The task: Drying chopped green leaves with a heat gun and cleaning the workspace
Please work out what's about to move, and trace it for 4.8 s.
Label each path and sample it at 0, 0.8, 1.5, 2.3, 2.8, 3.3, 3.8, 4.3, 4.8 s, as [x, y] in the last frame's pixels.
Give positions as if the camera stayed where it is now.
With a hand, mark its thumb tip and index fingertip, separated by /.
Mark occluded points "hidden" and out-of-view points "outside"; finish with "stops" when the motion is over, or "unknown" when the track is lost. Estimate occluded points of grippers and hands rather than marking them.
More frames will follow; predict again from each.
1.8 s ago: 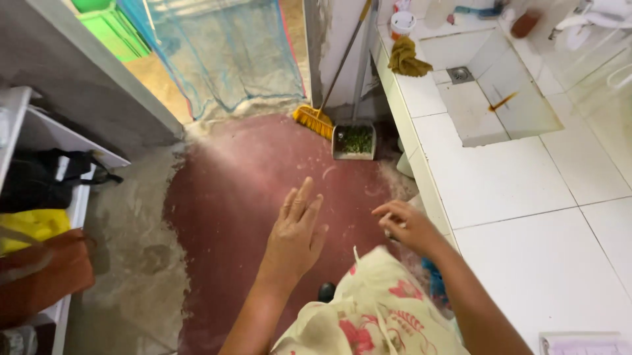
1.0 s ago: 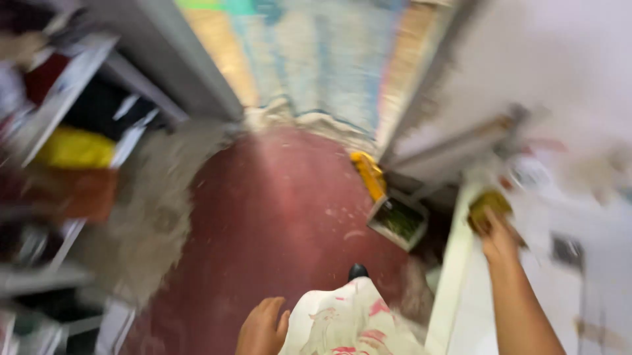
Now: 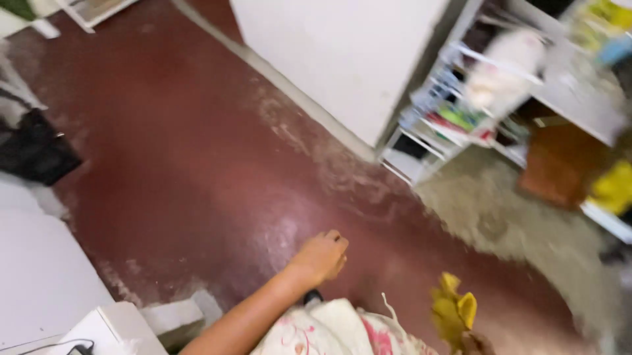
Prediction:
yellow cloth: [452, 311] outside outside outside outside outside outside outside outside
left hand: [345, 257]/[342, 250] [242, 63]/[247, 48] outside outside outside outside outside outside outside
right hand: [465, 329]/[464, 329] outside outside outside outside outside outside outside outside

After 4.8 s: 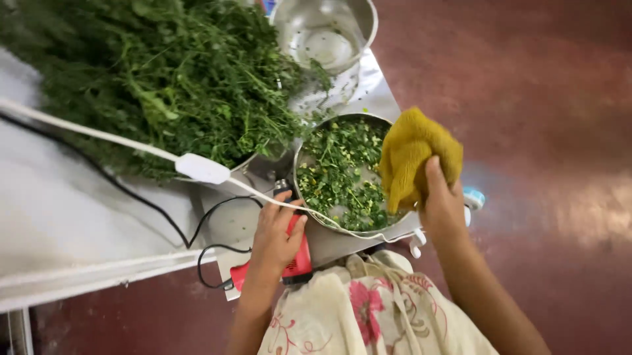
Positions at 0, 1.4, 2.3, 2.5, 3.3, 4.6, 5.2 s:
yellow cloth: [418, 156] [359, 57] [348, 76] [344, 79] [350, 98] [336, 105] [387, 79]
left hand: [306, 218]/[301, 201] [286, 252]/[277, 255] [285, 255]/[277, 263] [285, 255]/[278, 263] [285, 254]/[277, 265] [284, 253]/[275, 265] [320, 243]/[319, 242]
right hand: [428, 155]/[425, 152] [358, 33]/[366, 28] [353, 76]/[345, 71] [346, 81]/[329, 73] [358, 105]/[342, 100] [347, 103]/[330, 101] [391, 80]/[378, 61]

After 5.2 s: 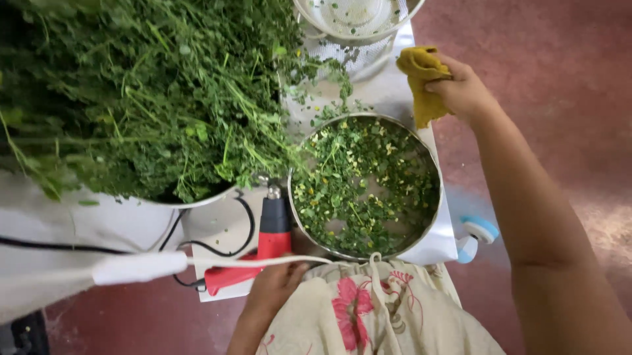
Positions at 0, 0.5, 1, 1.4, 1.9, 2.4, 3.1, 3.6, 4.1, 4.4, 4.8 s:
yellow cloth: [425, 79] [454, 90] [445, 94] [434, 108] [378, 104] [362, 114] [403, 126] [389, 97] stops
round metal pan of chopped leaves: [364, 186] [366, 189] [377, 204] [381, 233] [379, 241] [373, 239] [371, 241] [374, 236] [371, 230] [371, 236] [370, 245]
left hand: [306, 268]/[306, 262] [338, 249]/[329, 255] [333, 253]/[325, 250] [342, 289]/[331, 274] [339, 296]/[331, 286] [333, 295]/[325, 281] [332, 296]/[324, 284] [335, 294]/[325, 283] [332, 286]/[323, 268] [329, 291]/[318, 274] [328, 305]/[318, 284]
right hand: [430, 89]/[419, 59] [461, 105]/[452, 77] [456, 113]/[448, 84] [444, 117]/[433, 102] [388, 114]/[379, 91] [361, 115]/[356, 101] [401, 127]/[399, 100] [332, 68]/[333, 67] [306, 102]/[320, 101] [326, 97]/[318, 91] [319, 147]/[314, 144]

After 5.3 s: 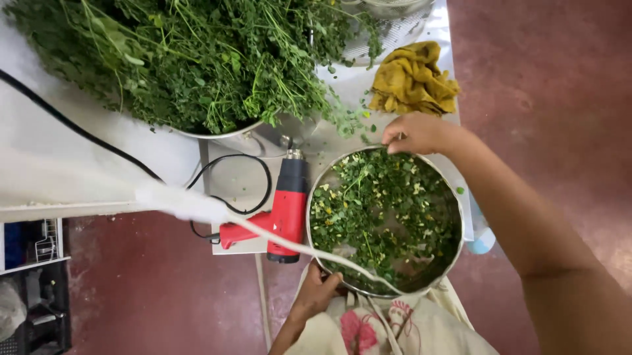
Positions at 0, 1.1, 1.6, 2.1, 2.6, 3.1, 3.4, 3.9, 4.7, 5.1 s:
yellow cloth: [415, 82] [415, 82] [415, 82] [415, 82] [420, 88] [410, 91] [407, 90] [331, 131] [239, 199] [174, 246]
round metal pan of chopped leaves: [385, 221] [384, 212] [389, 210] [389, 215] [388, 215] [381, 216] [379, 214] [382, 208] [405, 157] [405, 157]
left hand: [338, 273]/[331, 263] [329, 249]/[315, 252] [324, 202]/[319, 201] [366, 122]/[352, 97] [403, 98]/[409, 73] [394, 78]/[394, 63] [380, 95]/[383, 85] [303, 135]/[310, 127] [164, 218]/[195, 188] [74, 299]/[87, 253]
right hand: [387, 149]/[384, 146] [347, 138]/[342, 127] [393, 194]/[378, 181] [415, 263]/[409, 252] [413, 263]/[406, 254] [418, 265]/[410, 256] [421, 266]/[416, 267] [428, 265]/[422, 255] [447, 159]/[451, 160] [312, 230]/[317, 228]

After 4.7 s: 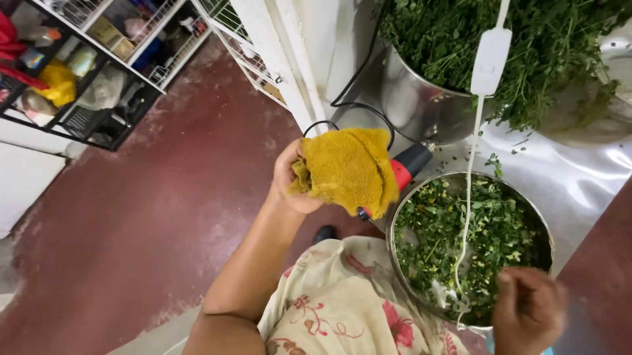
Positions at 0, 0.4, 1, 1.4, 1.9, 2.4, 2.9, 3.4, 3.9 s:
yellow cloth: [348, 171] [283, 160] [137, 166] [100, 176] [113, 138] [101, 172] [128, 113] [97, 47] [29, 93]
left hand: [316, 144]/[348, 144] [238, 143]/[264, 126] [79, 178]/[80, 162] [44, 177]/[46, 166] [66, 147]/[57, 139] [95, 205]/[89, 201] [88, 185]/[87, 180] [65, 56]/[65, 57] outside
right hand: [508, 271]/[510, 274] [395, 227]/[397, 229] [149, 172]/[147, 160] [116, 174]/[111, 159] [108, 128]/[105, 128] [81, 160]/[81, 153] [105, 101]/[112, 91] [87, 39]/[79, 32] [10, 80]/[6, 84]

